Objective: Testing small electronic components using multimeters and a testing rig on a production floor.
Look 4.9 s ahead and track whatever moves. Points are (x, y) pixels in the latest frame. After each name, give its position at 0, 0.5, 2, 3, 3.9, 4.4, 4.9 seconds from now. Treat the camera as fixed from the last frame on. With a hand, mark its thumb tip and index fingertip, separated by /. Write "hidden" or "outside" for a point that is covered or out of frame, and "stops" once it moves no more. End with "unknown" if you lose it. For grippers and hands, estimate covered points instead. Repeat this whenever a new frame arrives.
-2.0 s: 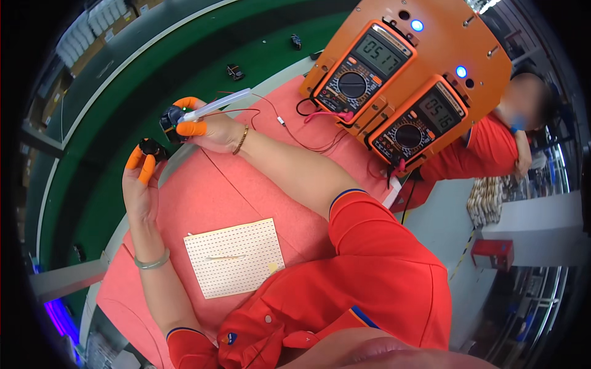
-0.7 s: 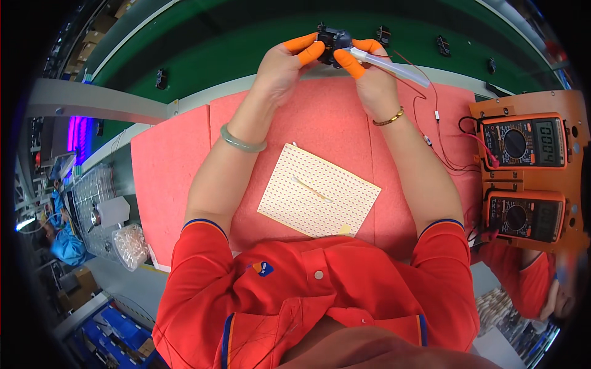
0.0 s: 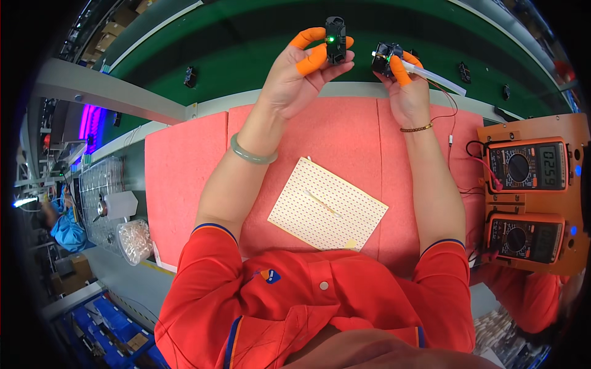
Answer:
test clamp with white tube and wires: (395, 55) (392, 51) (361, 55) (399, 48) (397, 55) (386, 52) (373, 51)
small black electronic module: (335, 40) (339, 43) hidden hidden hidden (459, 68) (459, 68)
small black electronic module: (383, 59) (381, 54) hidden (331, 47) (333, 49) (410, 56) (410, 56)
small black electronic module: (190, 77) (190, 77) (367, 66) (392, 54) (379, 62) (381, 58) (389, 59)
small black electronic module: hidden hidden hidden (171, 80) (171, 80) (241, 61) (375, 60)
left hand: (320, 45)/(331, 33) (335, 41)/(332, 38) (336, 64)/(340, 56) (328, 46)/(329, 33) (335, 55)/(322, 40) (180, 67)/(180, 68) (323, 54)/(324, 48)
right hand: (396, 59)/(396, 50) (395, 58)/(392, 47) (363, 63)/(365, 59) (398, 54)/(396, 47) (398, 63)/(395, 53) (390, 61)/(387, 52) (379, 56)/(378, 54)

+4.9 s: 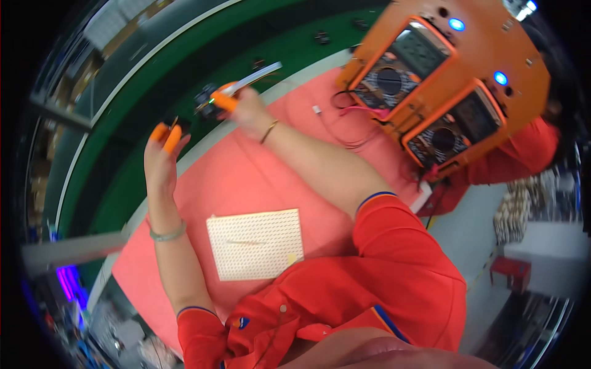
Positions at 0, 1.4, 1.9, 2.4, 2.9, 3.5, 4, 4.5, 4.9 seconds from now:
test clamp with white tube and wires: (211, 95) (226, 78) (226, 86) (231, 80) (228, 80) (215, 92) (221, 82) (203, 107) (231, 76)
small black electronic module: (205, 103) (176, 114) (170, 112) (199, 109) (276, 58) stops
small black electronic module: (177, 127) (198, 102) (202, 108) (212, 103) (210, 99) (210, 99) (192, 109) (173, 121) (157, 131)
small black electronic module: hidden (98, 225) (98, 225) (98, 225) (122, 191) (191, 122) (183, 131) (173, 137) (191, 106)
left hand: (176, 129)/(176, 122) (171, 127)/(165, 113) (154, 128)/(160, 110) (196, 116)/(181, 109) (108, 201)/(105, 200) (190, 127)/(189, 113) (189, 128)/(190, 117) (198, 127)/(192, 114) (174, 126)/(169, 106)
right hand: (216, 96)/(218, 93) (226, 85)/(230, 76) (227, 90)/(228, 85) (234, 85)/(232, 79) (232, 85)/(230, 78) (216, 99)/(221, 91) (221, 85)/(221, 85) (205, 120)/(208, 108) (239, 77)/(235, 76)

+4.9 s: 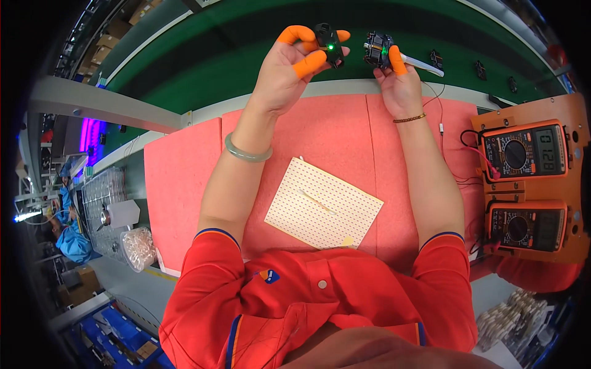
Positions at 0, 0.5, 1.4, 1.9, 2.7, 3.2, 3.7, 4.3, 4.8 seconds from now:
test clamp with white tube and wires: (386, 46) (383, 47) (360, 53) (347, 57) (345, 57) (346, 56) (336, 63) (376, 54) (375, 54)
small black electronic module: (329, 45) (317, 39) hidden hidden hidden (414, 63) stops
small black electronic module: (374, 50) (372, 53) (369, 59) (384, 63) (389, 67) (394, 68) (380, 72) (347, 53) (330, 45)
left hand: (325, 52)/(327, 32) (300, 37)/(309, 27) (335, 67)/(332, 48) (333, 68)/(326, 46) (333, 68)/(329, 50) (332, 66)/(330, 47) (327, 64)/(323, 46) (316, 55)/(308, 32) (308, 40)/(322, 30)
right hand: (394, 53)/(388, 48) (392, 53)/(386, 48) (364, 60)/(366, 55) (346, 67)/(350, 53) (342, 70)/(349, 58) (347, 66)/(350, 56) (331, 78)/(343, 65) (377, 54)/(372, 51) (380, 54)/(373, 51)

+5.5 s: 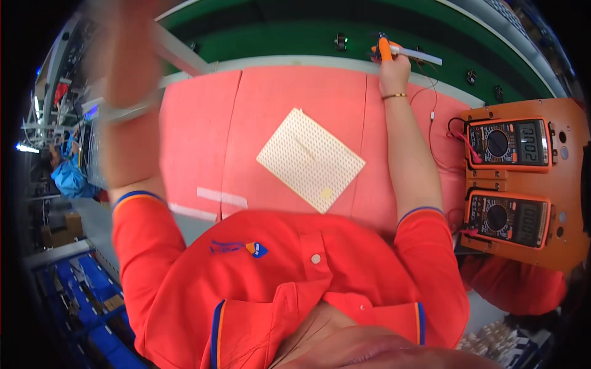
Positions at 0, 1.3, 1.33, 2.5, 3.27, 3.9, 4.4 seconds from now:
test clamp with white tube and wires: (381, 44) (457, 65) (458, 63) (433, 60) (419, 52) (421, 60) (395, 35)
small black electronic module: (420, 55) (420, 55) (420, 55) (420, 55) (420, 55) (403, 41) (391, 32)
right hand: (382, 42)/(381, 42) (462, 60)/(464, 67) (462, 62)/(463, 68) (440, 49)/(447, 62) (424, 51)/(427, 56) (426, 53)/(429, 62) (399, 35)/(396, 35)

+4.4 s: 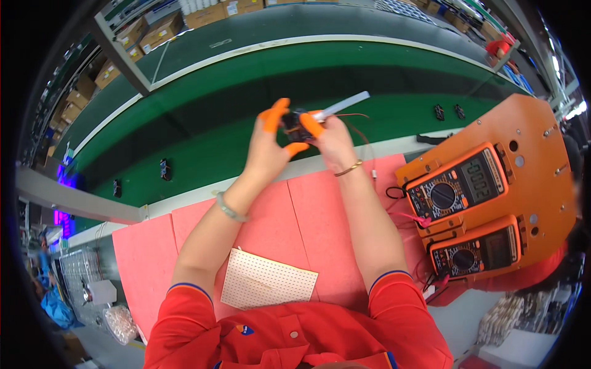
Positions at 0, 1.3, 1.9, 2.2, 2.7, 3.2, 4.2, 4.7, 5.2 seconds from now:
test clamp with white tube and wires: (300, 120) (269, 129) (262, 134) (264, 134) (301, 115) (315, 112) (264, 133) (264, 135) (279, 125)
small black electronic module: (294, 127) (278, 132) (274, 138) (276, 139) (250, 136) (257, 135) hidden hidden hidden
small black electronic module: (165, 169) (165, 169) (165, 169) (165, 169) (165, 169) (165, 169) (239, 142) (232, 149) (265, 135)
small black electronic module: (117, 187) (117, 187) (117, 187) (117, 187) (117, 187) (117, 187) (117, 187) (117, 187) (182, 150)
left hand: (301, 142)/(286, 102) (261, 137)/(262, 122) (256, 137)/(255, 123) (258, 136)/(256, 122) (252, 130)/(247, 115) (252, 130)/(265, 123) (238, 137)/(239, 127) (242, 143)/(233, 125) (196, 150)/(188, 139)
right hand: (304, 119)/(302, 118) (268, 146)/(272, 130) (263, 150)/(267, 134) (266, 146)/(267, 133) (305, 119)/(301, 112) (318, 114)/(315, 108) (271, 134)/(267, 128) (264, 145)/(269, 133) (280, 131)/(278, 117)

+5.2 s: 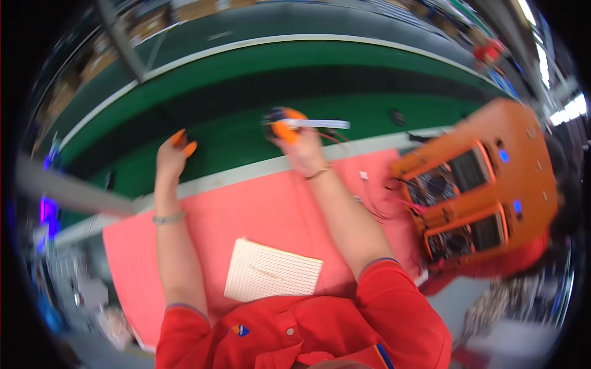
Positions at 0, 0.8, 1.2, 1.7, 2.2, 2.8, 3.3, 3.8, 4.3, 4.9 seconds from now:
test clamp with white tube and wires: (279, 119) (265, 122) (262, 121) (262, 123) (266, 124) (266, 126) (295, 111) (292, 111) (299, 107) (280, 116)
small black electronic module: (272, 126) (271, 127) (267, 125) (267, 127) hidden hidden (248, 127) (239, 127) (258, 130) hidden
small black electronic module: (182, 142) (264, 137) (270, 140) (270, 139) (263, 131) (254, 134) (274, 121) (270, 122) (280, 120) (278, 123)
small black electronic module: (109, 180) (109, 180) (109, 180) (109, 180) (109, 180) (109, 180) (109, 180) (109, 180) (109, 180) (231, 136)
left hand: (191, 144)/(182, 133) (244, 137)/(249, 129) (245, 141)/(252, 131) (243, 140)/(252, 130) (252, 138)/(254, 129) (254, 139)/(251, 129) (238, 130)/(247, 116) (232, 123)/(242, 120) (196, 137)/(180, 123) (234, 135)/(230, 119)
right hand: (280, 124)/(277, 111) (264, 132)/(265, 118) (260, 134)/(262, 119) (261, 134)/(263, 119) (269, 129)/(265, 127) (267, 132)/(267, 125) (298, 113)/(293, 106) (295, 114)/(290, 107) (301, 115)/(296, 107) (286, 117)/(281, 110)

